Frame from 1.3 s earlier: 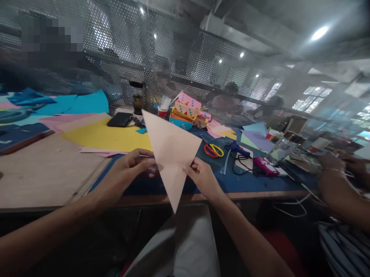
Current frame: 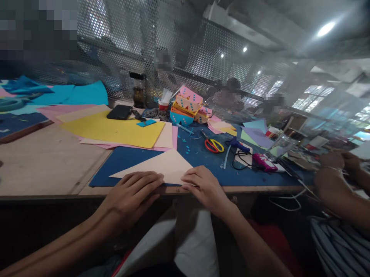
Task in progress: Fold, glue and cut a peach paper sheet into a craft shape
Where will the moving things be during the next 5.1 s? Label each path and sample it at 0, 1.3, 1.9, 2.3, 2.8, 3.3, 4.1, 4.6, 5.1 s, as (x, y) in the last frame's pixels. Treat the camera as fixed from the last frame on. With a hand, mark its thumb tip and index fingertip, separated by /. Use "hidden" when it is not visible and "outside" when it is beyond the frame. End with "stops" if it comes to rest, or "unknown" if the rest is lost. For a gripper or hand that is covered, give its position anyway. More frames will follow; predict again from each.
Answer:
left hand: (156, 193)/(166, 180) (159, 185)/(163, 184) (154, 187)/(160, 182) (154, 189)/(159, 184) (134, 188)/(142, 182) (133, 190)/(141, 183) (130, 190)/(140, 182) (132, 187)/(141, 181) (135, 187)/(143, 179)
right hand: (184, 187)/(181, 181) (189, 186)/(189, 184) (192, 186)/(191, 184) (193, 187)/(191, 185) (195, 186)/(192, 184) (195, 186)/(192, 185) (199, 185)/(195, 183) (200, 184)/(197, 183) (200, 182)/(199, 183)

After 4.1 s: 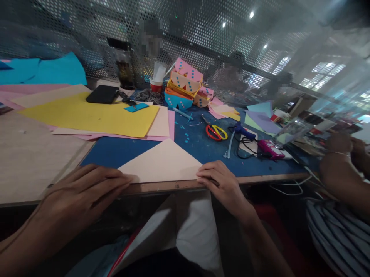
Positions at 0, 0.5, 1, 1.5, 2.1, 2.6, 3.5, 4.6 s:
left hand: (119, 189)/(131, 179) (122, 186)/(132, 178) (125, 185)/(135, 176) (129, 184)/(137, 178) (130, 183)/(135, 182) (132, 180)/(137, 181) (152, 175)/(152, 177) (151, 180)/(167, 175)
right hand: (201, 180)/(197, 177) (202, 178)/(199, 178) (202, 176)/(201, 176) (202, 172)/(201, 174) (202, 174)/(202, 176) (174, 178)/(174, 179) (173, 176)/(175, 176) (175, 174)/(178, 175)

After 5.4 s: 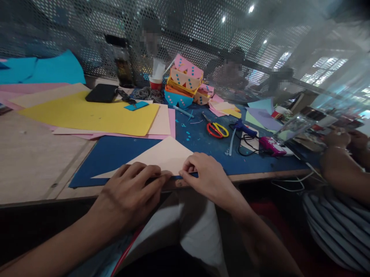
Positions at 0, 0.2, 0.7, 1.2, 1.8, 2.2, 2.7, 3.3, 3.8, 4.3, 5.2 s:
left hand: (159, 185)/(172, 175) (160, 185)/(172, 175) (162, 187)/(173, 177) (162, 187)/(173, 175) (159, 189)/(171, 176) (158, 187)/(172, 174) (158, 186)/(172, 175) (157, 187)/(171, 173) (158, 187)/(172, 174) (164, 188)/(173, 177) (154, 176)/(159, 172)
right hand: (183, 171)/(187, 172) (185, 171)/(189, 173) (191, 171)/(194, 172) (197, 171)/(201, 172) (202, 171)/(206, 172) (205, 170)/(209, 171) (210, 170)/(213, 171) (215, 169)/(218, 171) (223, 168)/(224, 168) (188, 173)/(188, 170) (172, 173)/(178, 171)

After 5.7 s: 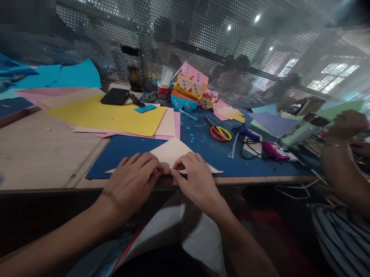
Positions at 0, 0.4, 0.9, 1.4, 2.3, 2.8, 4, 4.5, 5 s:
left hand: (160, 169)/(160, 172) (161, 167)/(156, 170) (153, 168)/(148, 171) (141, 170)/(140, 171) (127, 170)/(122, 170) (126, 167)/(116, 172) (156, 193)/(164, 175) (161, 196)/(167, 175) (158, 195)/(162, 174)

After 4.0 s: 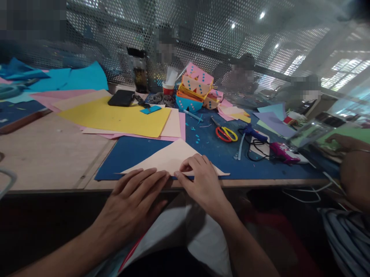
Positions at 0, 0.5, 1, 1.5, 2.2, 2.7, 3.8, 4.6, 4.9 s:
left hand: (163, 195)/(171, 176) (168, 198)/(174, 177) (165, 197)/(169, 176) (156, 196)/(166, 176) (146, 194)/(154, 176) (147, 194)/(153, 177) (131, 192)/(138, 175) (123, 199)/(121, 174) (158, 205)/(166, 178)

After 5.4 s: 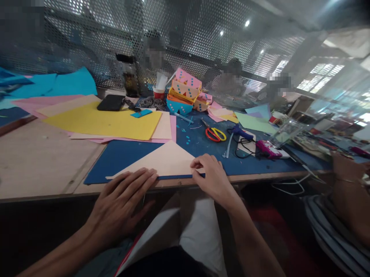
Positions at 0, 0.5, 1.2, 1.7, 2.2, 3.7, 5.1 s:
peach triangular paper sheet: (168, 161) (169, 161) (172, 161) (171, 162) (170, 162) (169, 132) (168, 134)
left hand: (148, 197)/(157, 175) (147, 193)/(158, 177) (148, 189)/(156, 174) (150, 191)/(159, 176) (151, 185)/(160, 178) (154, 144)/(160, 146) unknown
right hand: (196, 170)/(193, 169) (215, 171)/(203, 164) (206, 178)/(205, 166) (206, 176)/(203, 171) (205, 175)/(203, 174) (182, 143)/(180, 143) (181, 143)/(181, 145)

